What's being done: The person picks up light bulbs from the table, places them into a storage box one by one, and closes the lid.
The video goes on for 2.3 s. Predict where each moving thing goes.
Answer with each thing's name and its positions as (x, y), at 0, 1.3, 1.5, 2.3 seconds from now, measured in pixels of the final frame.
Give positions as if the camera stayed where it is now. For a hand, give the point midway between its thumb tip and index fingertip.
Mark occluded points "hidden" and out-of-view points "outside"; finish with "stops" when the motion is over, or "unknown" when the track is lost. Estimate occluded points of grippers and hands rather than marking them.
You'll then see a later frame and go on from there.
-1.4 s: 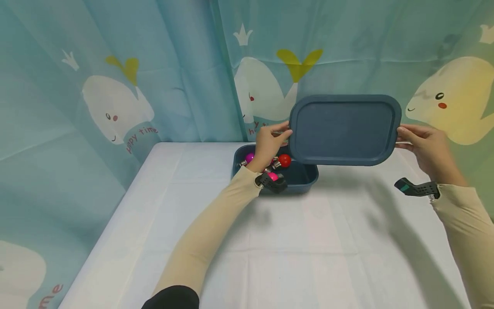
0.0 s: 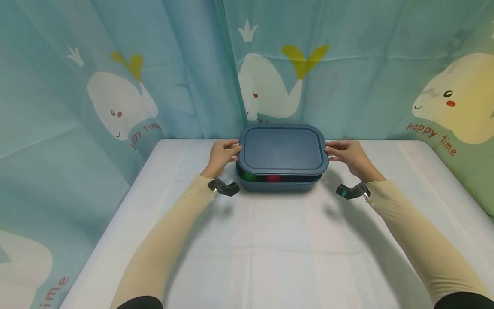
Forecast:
blue plastic box lid: (283, 149) (279, 161) stops
left hand: (240, 143) (238, 157) (238, 157) unknown
right hand: (326, 147) (319, 158) (319, 159) unknown

